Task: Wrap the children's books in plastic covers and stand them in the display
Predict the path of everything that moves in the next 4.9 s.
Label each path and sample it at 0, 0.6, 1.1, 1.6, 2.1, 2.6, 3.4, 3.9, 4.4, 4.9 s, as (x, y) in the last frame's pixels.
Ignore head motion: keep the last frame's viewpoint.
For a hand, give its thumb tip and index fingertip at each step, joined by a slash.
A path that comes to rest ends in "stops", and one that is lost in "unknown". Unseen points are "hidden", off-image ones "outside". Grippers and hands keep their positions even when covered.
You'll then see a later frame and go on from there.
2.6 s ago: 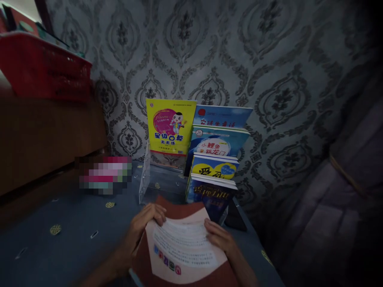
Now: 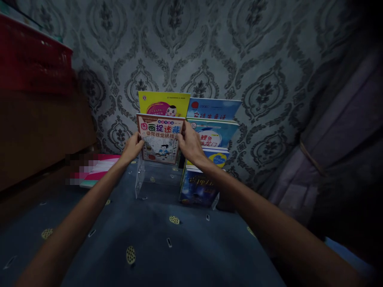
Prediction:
left hand: (143, 141)/(144, 139) (144, 142)/(142, 139) (146, 142)/(144, 137) (144, 141)/(144, 140) (143, 139)/(142, 140) (144, 135)/(141, 130) (171, 141)/(176, 132) (184, 147)/(192, 137) (190, 148)/(195, 140) (183, 145)/(187, 138)
right hand: (178, 134)/(175, 122) (172, 147)/(161, 141) (168, 152)/(161, 147) (167, 152)/(161, 148) (166, 152)/(160, 149) (170, 147)/(163, 142) (237, 136)/(233, 123) (228, 139)/(223, 133) unknown

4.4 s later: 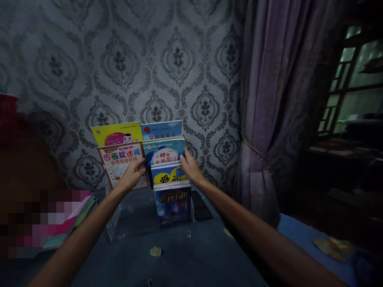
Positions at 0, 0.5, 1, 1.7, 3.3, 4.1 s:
left hand: (149, 170)/(155, 160) (146, 167)/(149, 159) (145, 172)/(149, 165) (119, 168)/(116, 160) (108, 163)/(107, 162) (105, 171)/(98, 164)

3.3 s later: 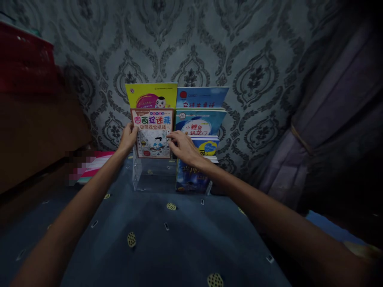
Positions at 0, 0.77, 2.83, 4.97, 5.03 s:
left hand: (138, 126)/(136, 126) (135, 134)/(129, 126) (185, 151)/(181, 138) unknown
right hand: (169, 142)/(164, 138) (173, 146)/(166, 142) (215, 141)/(212, 134) (222, 137)/(220, 131) (224, 145)/(221, 138)

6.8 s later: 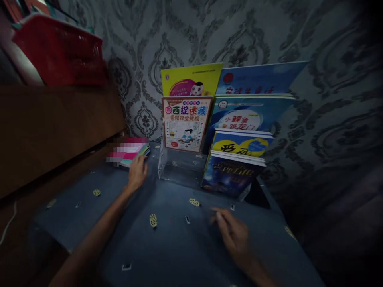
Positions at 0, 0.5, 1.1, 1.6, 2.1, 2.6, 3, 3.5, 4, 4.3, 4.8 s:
pink picture puzzle book: (127, 149) (127, 150) (127, 152) (126, 156) (127, 168) (129, 177) (130, 181) (131, 198) (142, 210) (161, 219) (193, 225)
left hand: (147, 164)/(149, 157) (136, 162)/(130, 153) (134, 161)/(133, 157) (134, 165)/(132, 165) (140, 181)/(137, 184) (134, 172)/(134, 166) (129, 164)/(128, 158) (130, 177)/(129, 173) (135, 189)/(134, 187) (141, 197)/(141, 196) (158, 210)/(162, 208)
right hand: (217, 213)/(209, 210) (177, 220)/(170, 216) (178, 217)/(170, 217) (178, 216)/(170, 218) (178, 217)/(170, 218) (178, 217)/(170, 218) (179, 216)/(171, 219) (178, 216)/(171, 218) (180, 218)/(170, 215) (178, 231)/(169, 228) (182, 253)/(172, 234)

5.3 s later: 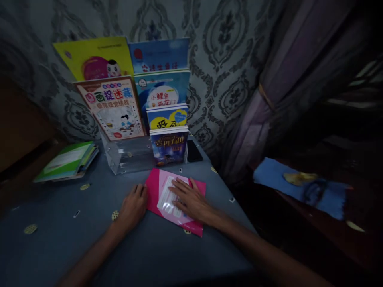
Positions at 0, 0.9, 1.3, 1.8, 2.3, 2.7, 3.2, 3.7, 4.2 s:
pink picture puzzle book: (175, 199) (201, 208) (197, 212) (199, 213) (201, 212) (199, 213) stops
left hand: (142, 196)/(147, 192) (177, 181)/(177, 180) (174, 194)/(177, 187) (175, 194)/(176, 189) (175, 193)/(177, 188) stops
right hand: (173, 201)/(167, 188) (205, 221)/(206, 202) (209, 224)/(204, 208) (179, 187)/(170, 182) (174, 186)/(169, 180) (175, 185)/(170, 179) (184, 188)/(176, 178) (193, 188)/(183, 176) (204, 185)/(195, 173)

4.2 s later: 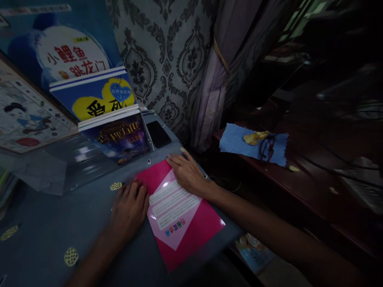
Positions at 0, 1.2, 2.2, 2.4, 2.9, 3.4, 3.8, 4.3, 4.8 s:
right hand: (175, 172)/(164, 161) (190, 170)/(173, 168) (204, 187)/(187, 189) (208, 194)/(191, 195) (222, 215)/(203, 214) (236, 235)/(213, 231) (236, 250)/(214, 230) (216, 275)/(192, 250) outside/(160, 278)

